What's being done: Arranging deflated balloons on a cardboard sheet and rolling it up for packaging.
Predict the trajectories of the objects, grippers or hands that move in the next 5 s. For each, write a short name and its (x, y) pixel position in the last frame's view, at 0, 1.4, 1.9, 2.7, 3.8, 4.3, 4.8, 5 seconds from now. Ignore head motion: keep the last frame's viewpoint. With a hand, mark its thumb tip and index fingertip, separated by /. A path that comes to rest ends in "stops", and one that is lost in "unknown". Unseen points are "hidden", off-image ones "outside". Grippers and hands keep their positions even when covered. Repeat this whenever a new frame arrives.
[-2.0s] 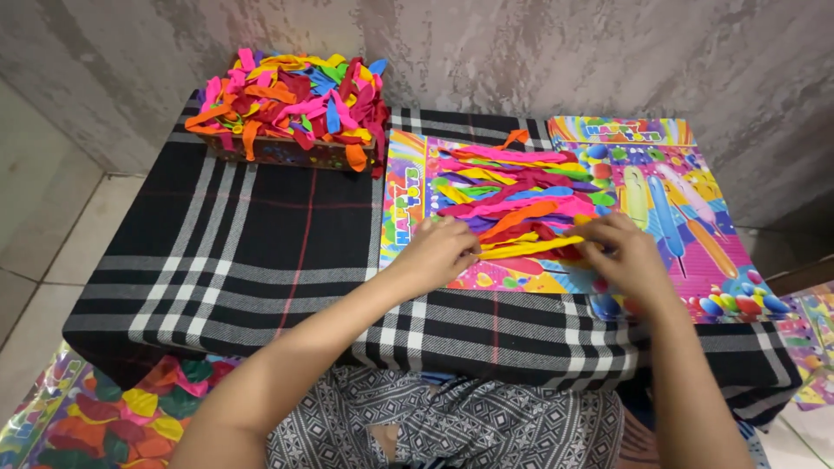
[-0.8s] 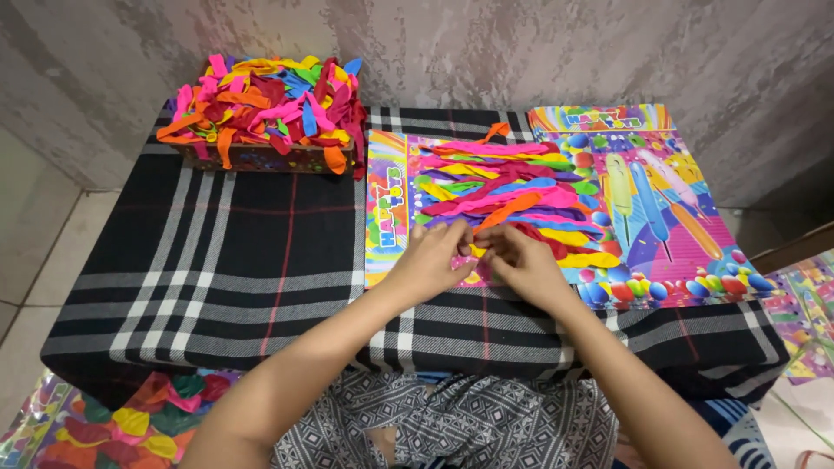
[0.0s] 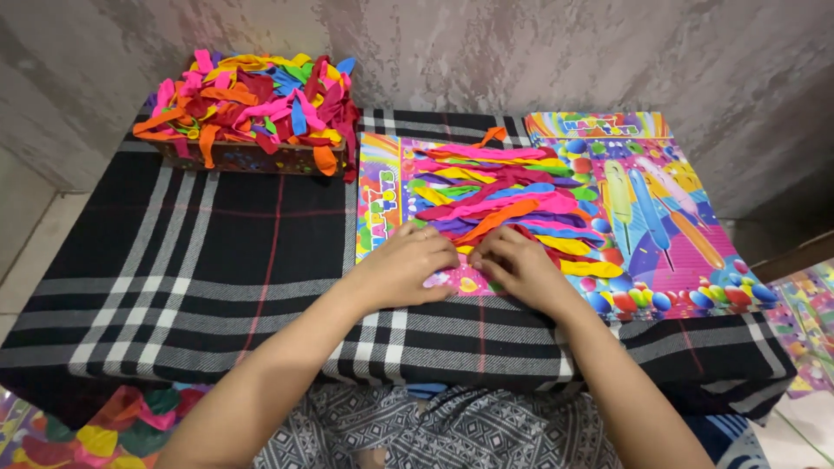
colorful cardboard sheet with attached balloons: (483, 214) (481, 208) (481, 208) (482, 208) (483, 211) (480, 201) (490, 192) (488, 190)
left hand: (452, 293)/(453, 266) (449, 273)/(449, 269) (451, 273)/(451, 268) (446, 271)/(443, 266) (446, 253)/(450, 248) (446, 227)/(473, 206) (437, 224)/(463, 188) (456, 219)/(468, 178)
right hand: (480, 267)/(478, 261) (478, 265)/(475, 259) (480, 267)/(478, 257) (486, 266)/(476, 253) (502, 271)/(501, 254) (516, 219)/(505, 213) (497, 226)/(494, 188) (491, 222)/(491, 181)

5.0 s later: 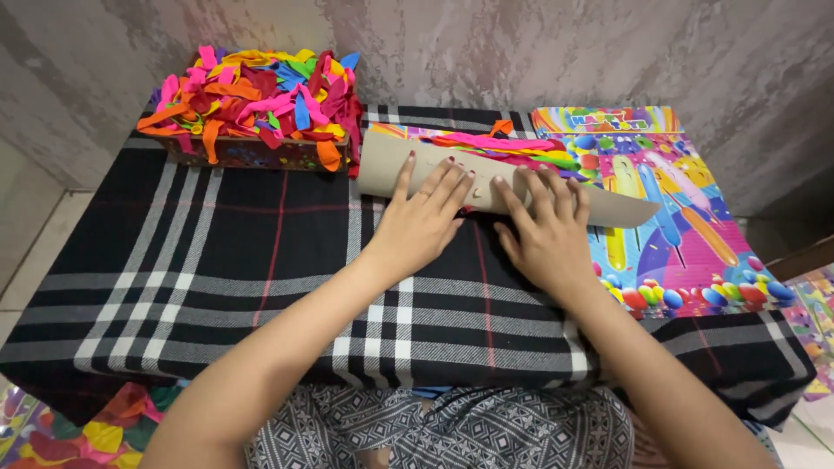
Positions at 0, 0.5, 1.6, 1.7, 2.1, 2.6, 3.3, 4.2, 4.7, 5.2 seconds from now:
colorful cardboard sheet with attached balloons: (494, 188) (494, 182) (494, 183) (495, 182) (490, 191) (481, 203) (475, 207) stops
long yellow balloon: hidden hidden hidden hidden hidden (529, 232) (507, 250) (521, 254) (494, 255) (494, 255)
left hand: (460, 218)/(473, 174) (480, 187)/(483, 168) (485, 186)/(486, 149) (471, 173)/(480, 141) (452, 195)/(455, 184) (436, 280)/(434, 274) (445, 276)/(457, 263) (431, 275)/(438, 267) (378, 232)/(387, 220) (242, 174)/(235, 140)
right hand: (497, 221)/(497, 177) (494, 205)/(498, 164) (492, 206)/(496, 166) (492, 206)/(495, 167) (518, 210)/(515, 195) (512, 282)/(505, 271) (514, 252)/(516, 245) (612, 273)/(601, 262) (546, 222)/(535, 210) (361, 176)/(358, 170)

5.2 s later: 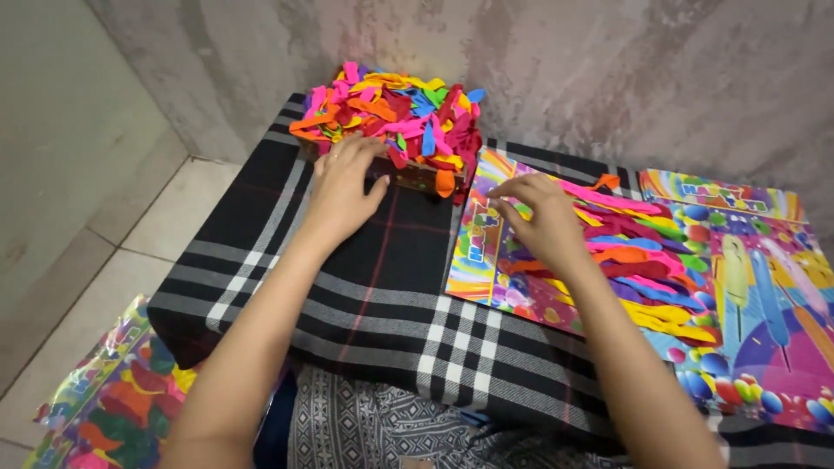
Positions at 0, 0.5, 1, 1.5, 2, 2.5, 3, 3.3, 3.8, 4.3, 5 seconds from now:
long dark red balloon: hidden hidden (424, 162) (428, 162) (422, 171) (465, 147) (548, 185) (566, 213) (582, 254) (592, 230) (607, 271)
left hand: (386, 180)/(388, 149) (392, 164)/(401, 145) (397, 170)/(406, 152) (406, 175)/(411, 151) (407, 172)/(417, 167) (411, 169)/(412, 166) (469, 212)/(469, 205) (524, 218)/(527, 206) (562, 259)/(566, 243) (526, 205)/(530, 203) (535, 252)/(539, 243)
right hand: (494, 205)/(492, 199) (454, 155)/(452, 151) (438, 168)/(446, 154) (447, 167)/(454, 160) (420, 173)/(425, 170) (535, 124)/(536, 125) (641, 137)/(638, 138) (588, 212)/(601, 189) (574, 245)/(591, 231) (637, 258)/(638, 245) (672, 282)/(681, 257)

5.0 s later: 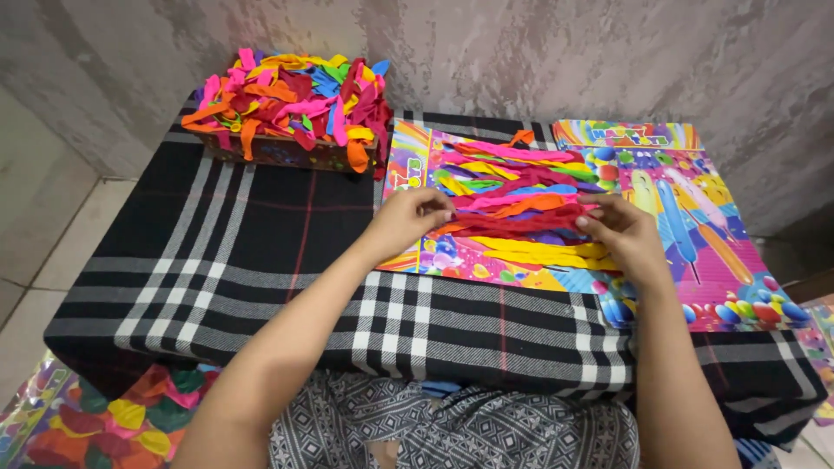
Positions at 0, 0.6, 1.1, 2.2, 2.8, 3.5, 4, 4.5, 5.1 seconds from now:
long dark red balloon: (517, 224) (518, 253) (558, 255) (511, 259) (512, 254) (513, 235) (527, 238) (552, 249) (560, 247)
left hand: (447, 218)/(450, 209) (452, 245)/(457, 239) (452, 243)/(456, 230) (470, 253)/(472, 242) (463, 243)/(471, 238) (451, 225)/(454, 231) (458, 234)/(460, 235) (458, 238)/(460, 235) (459, 263)/(459, 247)
right hand: (577, 224)/(582, 199) (564, 248)/(560, 237) (474, 249)/(474, 241) (494, 250)/(488, 244) (495, 248)/(492, 240) (512, 241)/(512, 231) (565, 240)/(557, 232) (482, 256)/(476, 214) (487, 257)/(484, 244)

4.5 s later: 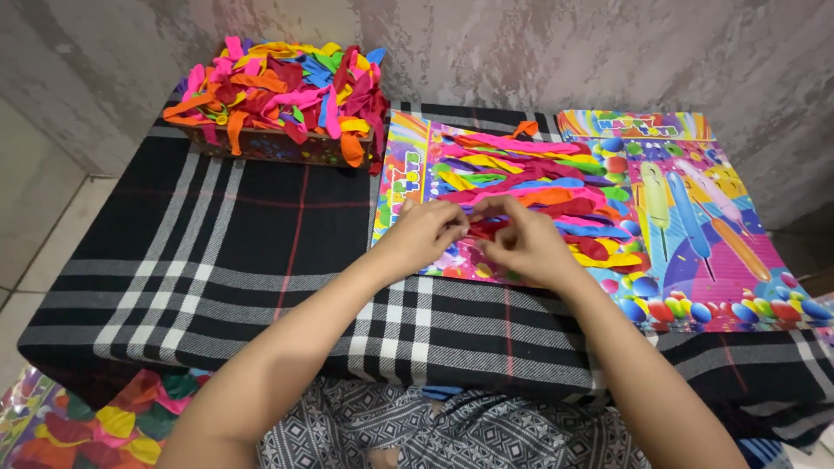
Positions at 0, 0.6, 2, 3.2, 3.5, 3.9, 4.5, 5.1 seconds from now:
left hand: (461, 232)/(463, 229) (463, 259)/(462, 242) (453, 264)/(450, 257) (462, 248)/(456, 243) (463, 233)/(460, 222) (461, 207)/(458, 201) (466, 200)/(483, 187) (460, 219)/(473, 197)
right hand: (486, 251)/(480, 206) (491, 252)/(489, 238) (482, 251)/(482, 244) (486, 236)/(483, 235) (512, 265)/(503, 227) (529, 234)/(526, 203) (542, 186)/(529, 175) (519, 195)/(522, 170)

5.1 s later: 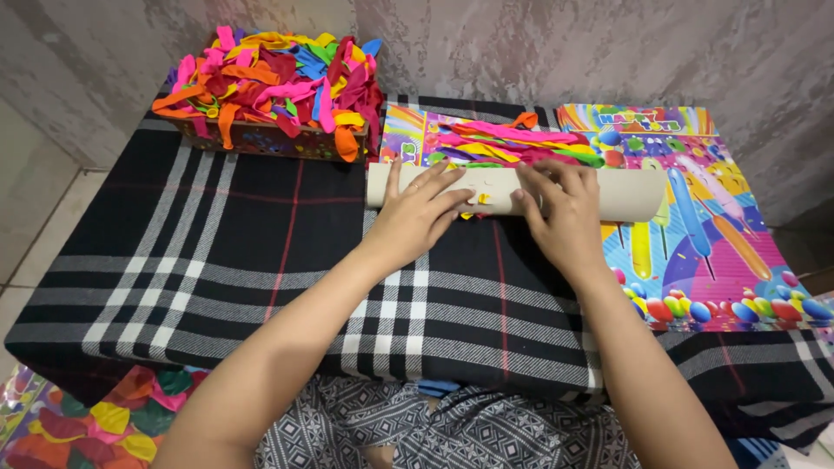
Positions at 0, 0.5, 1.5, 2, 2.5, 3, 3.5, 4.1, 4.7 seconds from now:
long dark red balloon: hidden hidden hidden hidden (573, 241) (526, 240) (515, 252) (526, 239) (511, 244)
left hand: (457, 213)/(471, 191) (460, 205)/(463, 206) (453, 196)/(452, 175) (447, 230)/(440, 217) (448, 261)/(454, 204) (440, 262)/(446, 209) (446, 268)/(459, 241) (449, 270)/(460, 239) (432, 239)/(439, 216)
right hand: (517, 189)/(520, 163) (508, 196)/(508, 173) (523, 187)/(532, 195) (521, 242)/(537, 253) (505, 243)/(504, 234) (561, 239)/(540, 234) (524, 253)/(509, 225) (538, 242)/(542, 234) (527, 221)/(534, 215)

